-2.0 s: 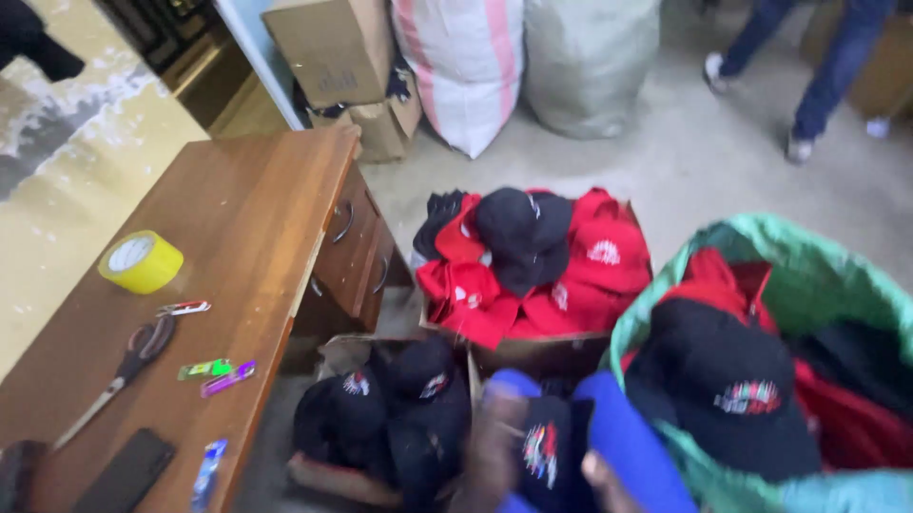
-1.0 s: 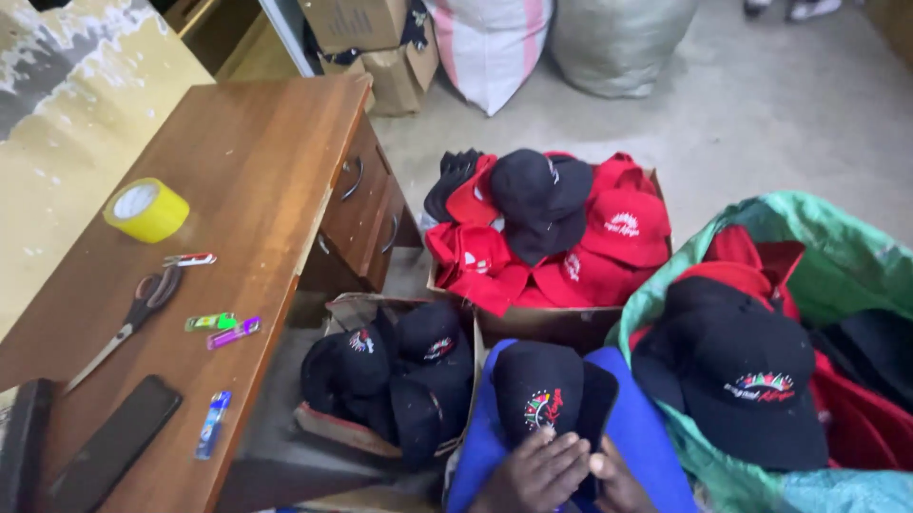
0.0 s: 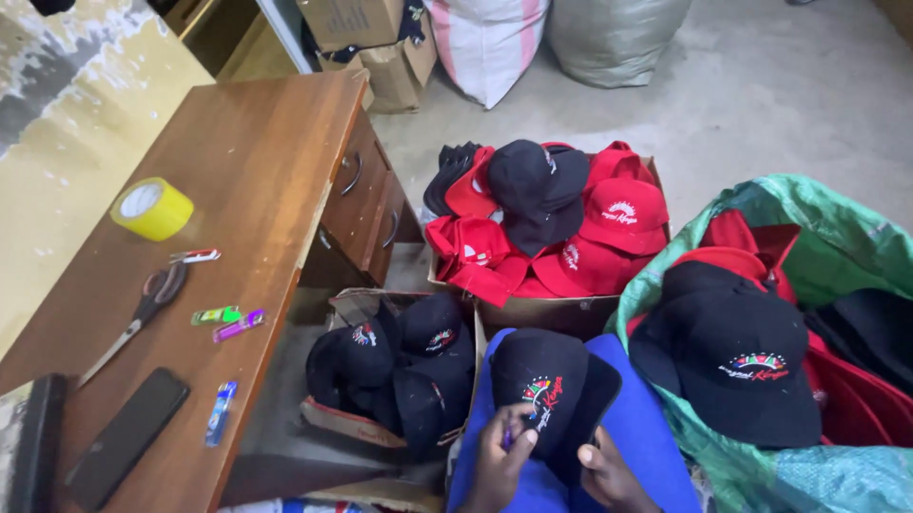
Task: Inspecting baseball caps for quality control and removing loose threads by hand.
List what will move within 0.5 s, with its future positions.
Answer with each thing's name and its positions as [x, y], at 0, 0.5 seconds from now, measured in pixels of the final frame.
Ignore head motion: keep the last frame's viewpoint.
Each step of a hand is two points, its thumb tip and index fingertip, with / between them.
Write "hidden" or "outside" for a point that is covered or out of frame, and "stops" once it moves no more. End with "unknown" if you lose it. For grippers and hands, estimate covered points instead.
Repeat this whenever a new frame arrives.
left hand: [535, 436]/[535, 419] [534, 428]/[533, 397]

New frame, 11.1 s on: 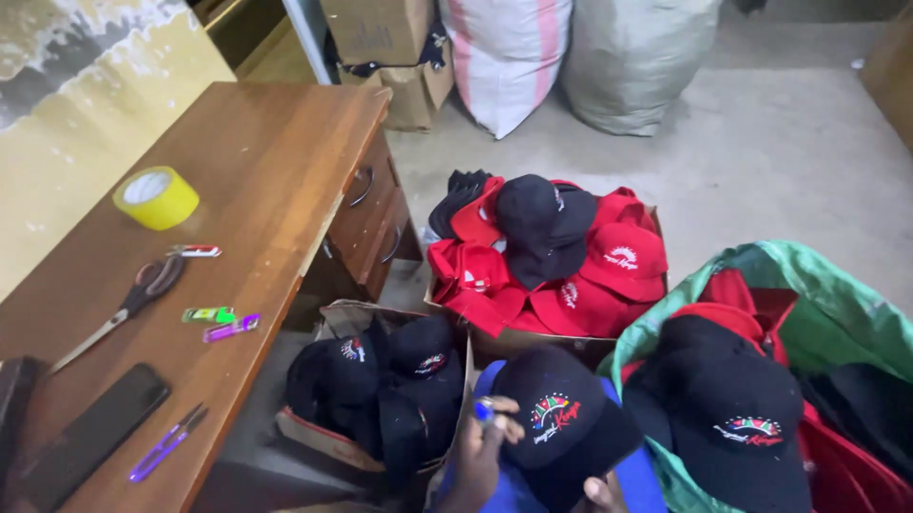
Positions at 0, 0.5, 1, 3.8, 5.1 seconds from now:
purple thread snips: [168, 443] [168, 443] [168, 443] [105, 483] hidden
blue lighter: [485, 415] [494, 399] [512, 465] [220, 413] [220, 413]
left hand: [498, 417]/[504, 405] [519, 411]/[518, 379] [544, 463]/[540, 456] [328, 400]/[345, 377] [544, 451]/[546, 421]

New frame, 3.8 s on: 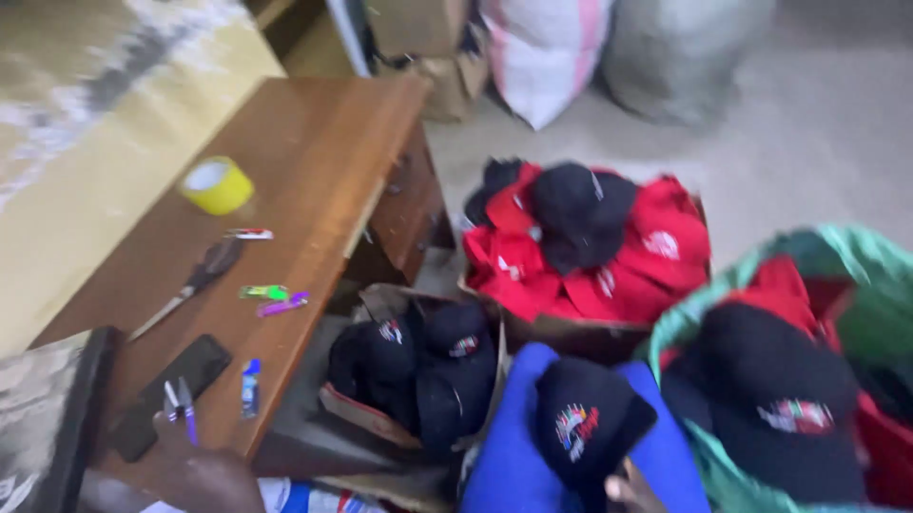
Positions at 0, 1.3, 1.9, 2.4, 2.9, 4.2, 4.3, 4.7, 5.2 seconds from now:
black cap with embroidered logo: hidden [675, 392] [686, 393] [688, 393] [687, 389] [690, 394] [692, 397] [694, 406] [643, 400]
purple thread snips: [181, 410] hidden hidden hidden hidden hidden hidden hidden [578, 448]
left hand: [367, 369]/[383, 350] [571, 442]/[575, 414] [576, 443]/[581, 414] [576, 442]/[580, 416] [577, 442]/[579, 414] [575, 440]/[579, 415] [571, 442]/[581, 417] [569, 440]/[579, 416] [599, 437]/[616, 436]

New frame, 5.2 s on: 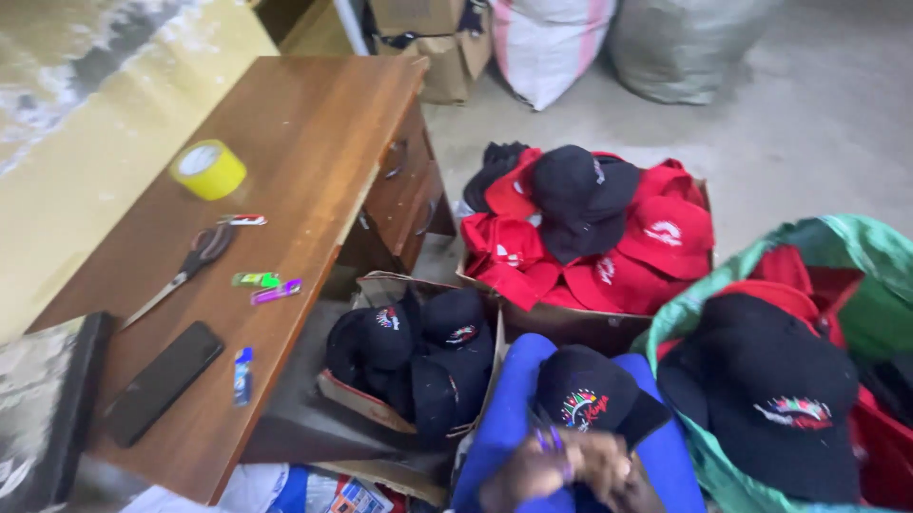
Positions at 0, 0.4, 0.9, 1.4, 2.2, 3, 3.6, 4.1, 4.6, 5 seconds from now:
black cap with embroidered logo: [593, 399] [550, 407] [410, 371] [415, 355] stops
black cap with embroidered logo: [583, 184] [583, 184] [583, 184] [583, 184] [555, 214] [667, 454] [713, 472] [703, 462] [649, 441] [686, 462]
purple thread snips: [553, 445] [466, 369] [375, 335] [576, 384] hidden [692, 437] [693, 418] [725, 437] [708, 432] [668, 453]
left hand: [576, 431]/[593, 429] [481, 371]/[482, 369] [379, 332]/[381, 332] [581, 394]/[586, 399] [518, 231]/[518, 240] [592, 394]/[599, 371] [622, 410]/[613, 408] [551, 383]/[555, 385] [517, 380]/[537, 385] [576, 439]/[581, 416]
right hand: [612, 465]/[608, 418] [599, 462]/[587, 415] [580, 442]/[580, 436] [587, 404]/[576, 387] [592, 426]/[562, 429] [676, 429]/[678, 417] [683, 412]/[684, 404] [708, 423]/[698, 417] [687, 426]/[671, 422] [651, 453]/[653, 429]

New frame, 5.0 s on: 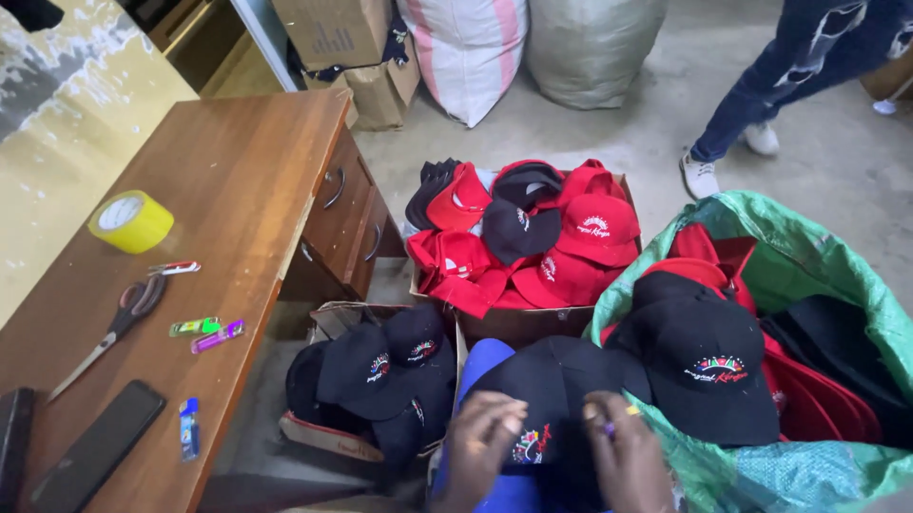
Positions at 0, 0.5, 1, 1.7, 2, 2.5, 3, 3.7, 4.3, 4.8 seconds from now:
black cap with embroidered logo: [539, 413] [538, 413] [524, 427] [505, 410] [508, 414] [507, 414] [504, 410] [503, 413] [498, 411] [487, 410]
purple thread snips: [605, 423] [449, 396] [463, 403] hidden hidden hidden hidden [456, 418] [451, 430] [476, 457]
left hand: [516, 423]/[520, 401] [466, 396]/[482, 391] [481, 400]/[474, 397] [481, 427]/[478, 392] [482, 438]/[482, 409] [486, 445]/[485, 413] [496, 446]/[487, 417] [467, 435]/[473, 408] [456, 445]/[464, 418] [479, 471]/[472, 444]
right hand: [590, 426]/[590, 403] [601, 439]/[615, 429] unknown

